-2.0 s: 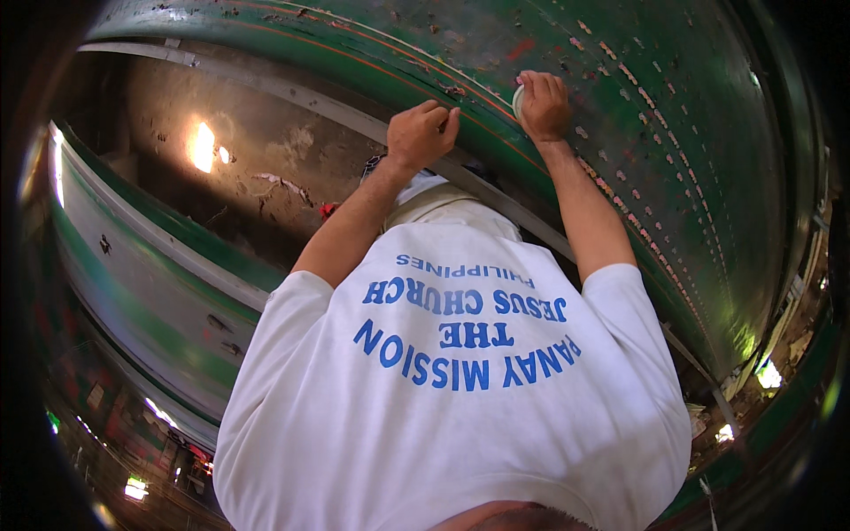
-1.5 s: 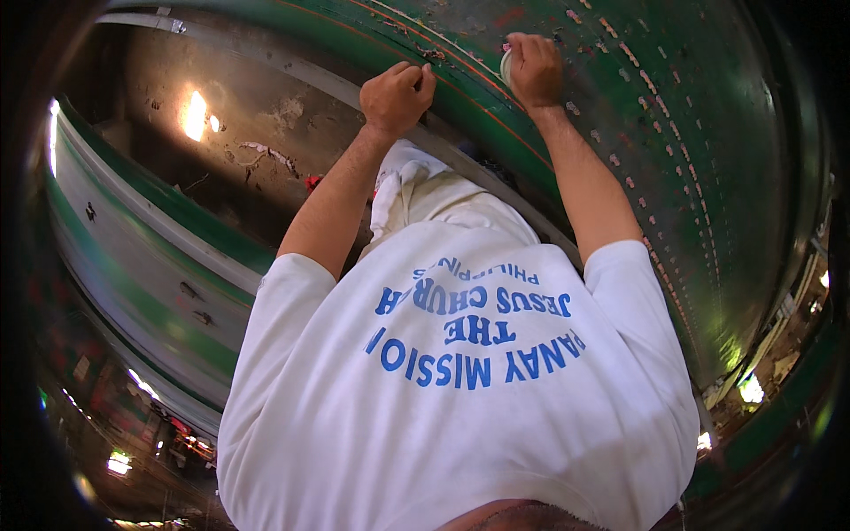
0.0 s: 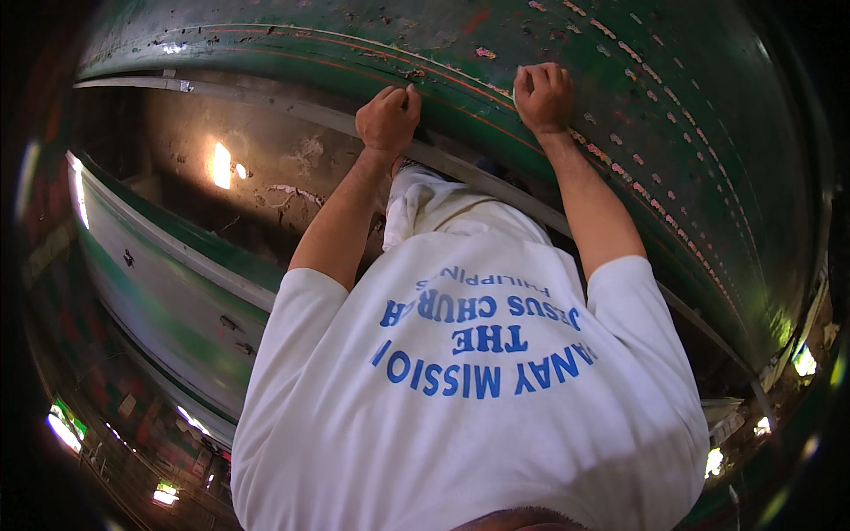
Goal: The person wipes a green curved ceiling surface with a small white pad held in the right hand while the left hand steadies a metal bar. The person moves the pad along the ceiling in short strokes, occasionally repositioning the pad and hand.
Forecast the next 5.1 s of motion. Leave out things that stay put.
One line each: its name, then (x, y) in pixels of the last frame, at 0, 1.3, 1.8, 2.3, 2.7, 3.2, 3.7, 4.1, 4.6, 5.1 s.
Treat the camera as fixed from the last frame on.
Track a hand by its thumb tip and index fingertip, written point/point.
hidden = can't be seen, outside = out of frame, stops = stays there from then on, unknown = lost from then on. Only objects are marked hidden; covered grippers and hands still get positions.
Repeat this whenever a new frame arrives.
small round white pad: (529, 90) (505, 26) (493, 44) (551, 6) (536, 39) outside outside outside outside outside
left hand: (414, 86)/(403, 106) (363, 89)/(340, 105) (365, 97)/(343, 110) (365, 100)/(342, 112) (361, 88)/(339, 103) (375, 95)/(362, 115) (375, 92)/(362, 112) (382, 93)/(367, 112) (391, 101)/(373, 117) (396, 102)/(376, 115)
right hand: (520, 69)/(526, 72) (504, 21)/(514, 23) (491, 40)/(503, 42) (546, 1)/(555, 8) (531, 36)/(540, 39) outside outside outside outside outside

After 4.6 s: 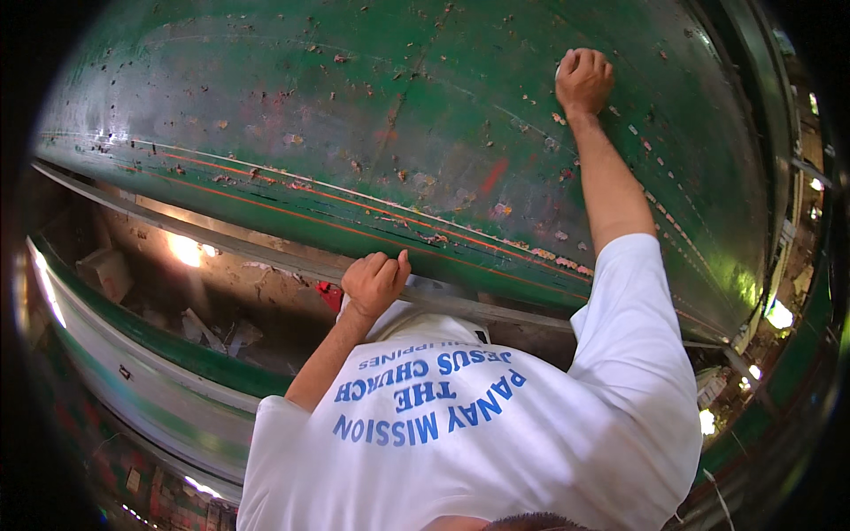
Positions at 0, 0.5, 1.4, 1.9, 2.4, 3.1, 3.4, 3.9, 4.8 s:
small round white pad: (572, 72) (574, 76) (576, 79) (580, 94) (581, 91) (558, 157) (563, 171) stops
left hand: (403, 255)/(391, 277) (409, 256)/(395, 276) (399, 254)/(386, 276) (386, 247)/(378, 271) (381, 242)/(373, 267) (381, 236)/(371, 254) (384, 233)/(375, 251) (389, 232)/(381, 250) (391, 232)/(383, 250)
right hand: (564, 55)/(571, 57) (564, 65)/(570, 66) (557, 67)/(568, 66) (560, 85)/(571, 83) (557, 73)/(566, 73) (529, 133)/(541, 130) (547, 123)/(555, 120) (544, 97)/(552, 96) (547, 97)/(556, 96)

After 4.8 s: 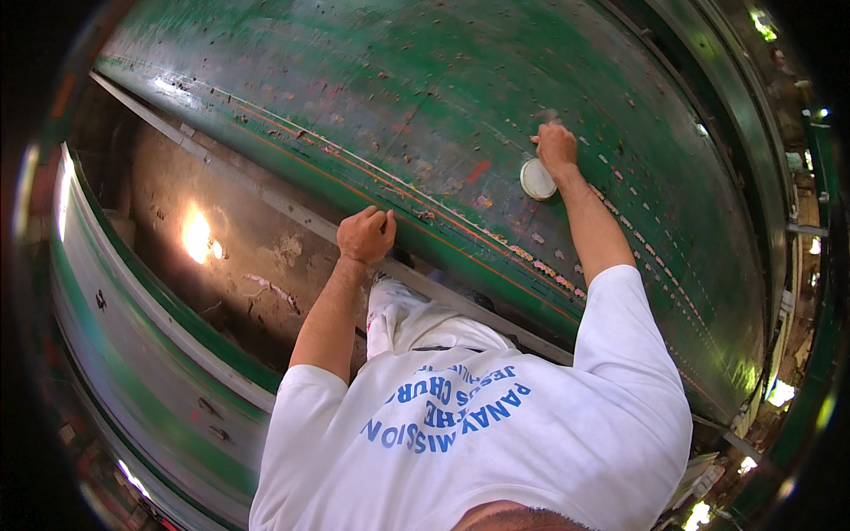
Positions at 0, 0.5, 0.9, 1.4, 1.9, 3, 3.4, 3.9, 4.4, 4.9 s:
right hand: (535, 136)/(542, 136) (535, 136)/(543, 138) (535, 138)/(543, 138) (539, 137)/(545, 137) (536, 136)/(543, 138) (529, 129)/(538, 129) (517, 117)/(523, 118) (510, 117)/(519, 116) (510, 115)/(516, 112) (520, 123)/(514, 119)

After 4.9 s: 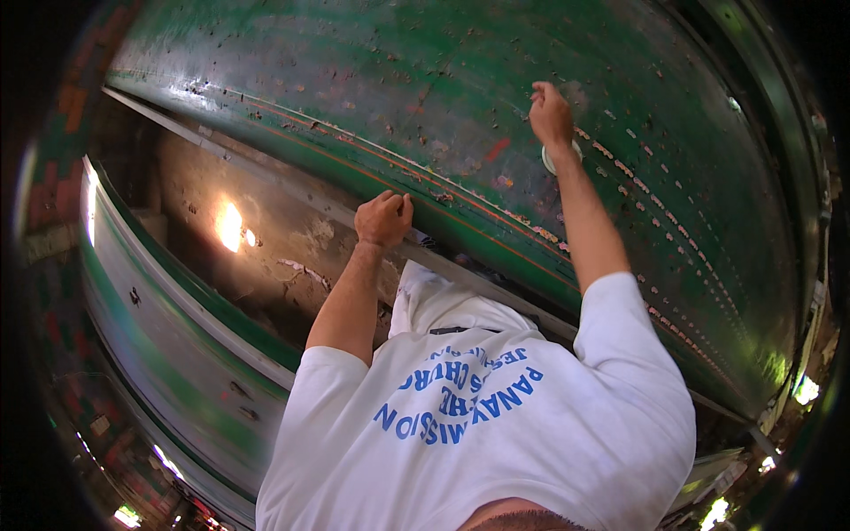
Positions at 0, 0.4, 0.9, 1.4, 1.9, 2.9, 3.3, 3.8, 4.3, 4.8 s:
small round white pad: (560, 157) (560, 157) (560, 157) (557, 153) (544, 154) (578, 235) (526, 251) (514, 233) (505, 245) (505, 234)
right hand: (539, 97)/(533, 93) (537, 191)/(528, 188) (557, 197)/(553, 192) (537, 162)/(566, 132) (521, 154)/(560, 138) (564, 234)/(594, 215) (532, 257)/(523, 234) (519, 247)/(513, 218) (515, 253)/(508, 222) (511, 247)/(507, 217)

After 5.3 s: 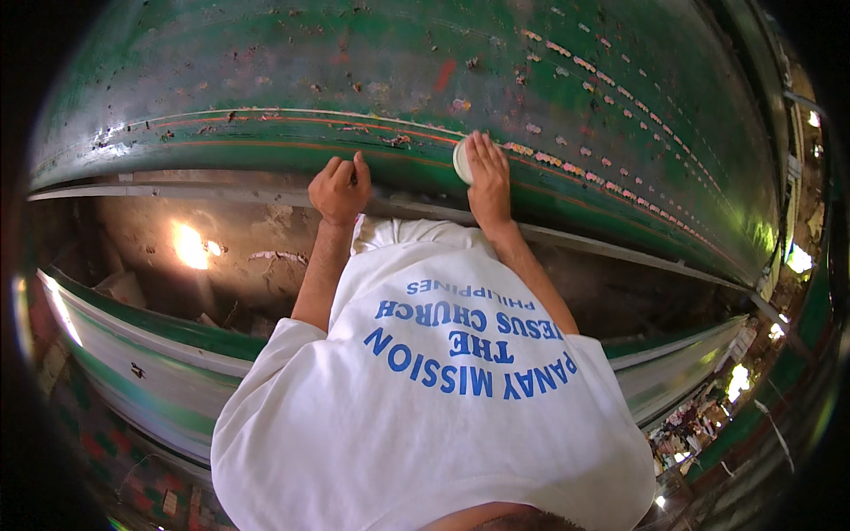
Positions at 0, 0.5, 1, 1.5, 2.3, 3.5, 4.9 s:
small round white pad: (470, 161) (467, 166) (461, 148) (442, 160) (445, 136) (459, 107) (498, 164)
left hand: (359, 154)/(352, 178) (358, 154)/(351, 177) (370, 154)/(356, 177) (402, 167)/(386, 186) (404, 168)/(389, 189) (400, 164)/(386, 186) (395, 161)/(382, 184)
right hand: (479, 170)/(467, 138) (476, 173)/(464, 143) (474, 161)/(458, 130) (451, 165)/(432, 142) (450, 138)/(441, 111) (469, 114)/(461, 85) (513, 175)/(504, 142)

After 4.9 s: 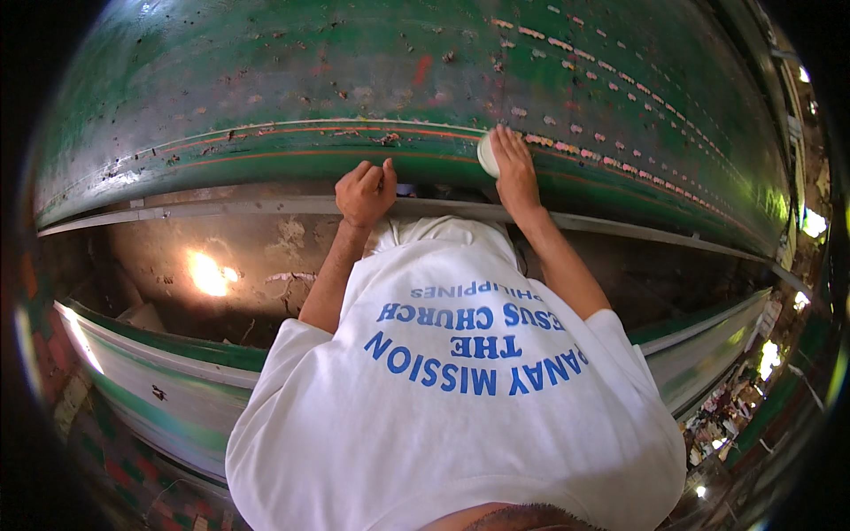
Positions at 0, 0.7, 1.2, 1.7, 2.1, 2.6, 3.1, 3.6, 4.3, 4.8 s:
small round white pad: (493, 154) (488, 157) (513, 161) (511, 155) (501, 144) (515, 149) (508, 137) (514, 150) (500, 164) (508, 149)
right hand: (510, 164)/(495, 131) (504, 164)/(493, 130) (522, 172)/(510, 139) (514, 160)/(511, 136) (507, 157)/(508, 127) (521, 161)/(525, 132) (513, 149)/(514, 123) (521, 161)/(517, 135) (512, 171)/(503, 140) (518, 163)/(510, 131)

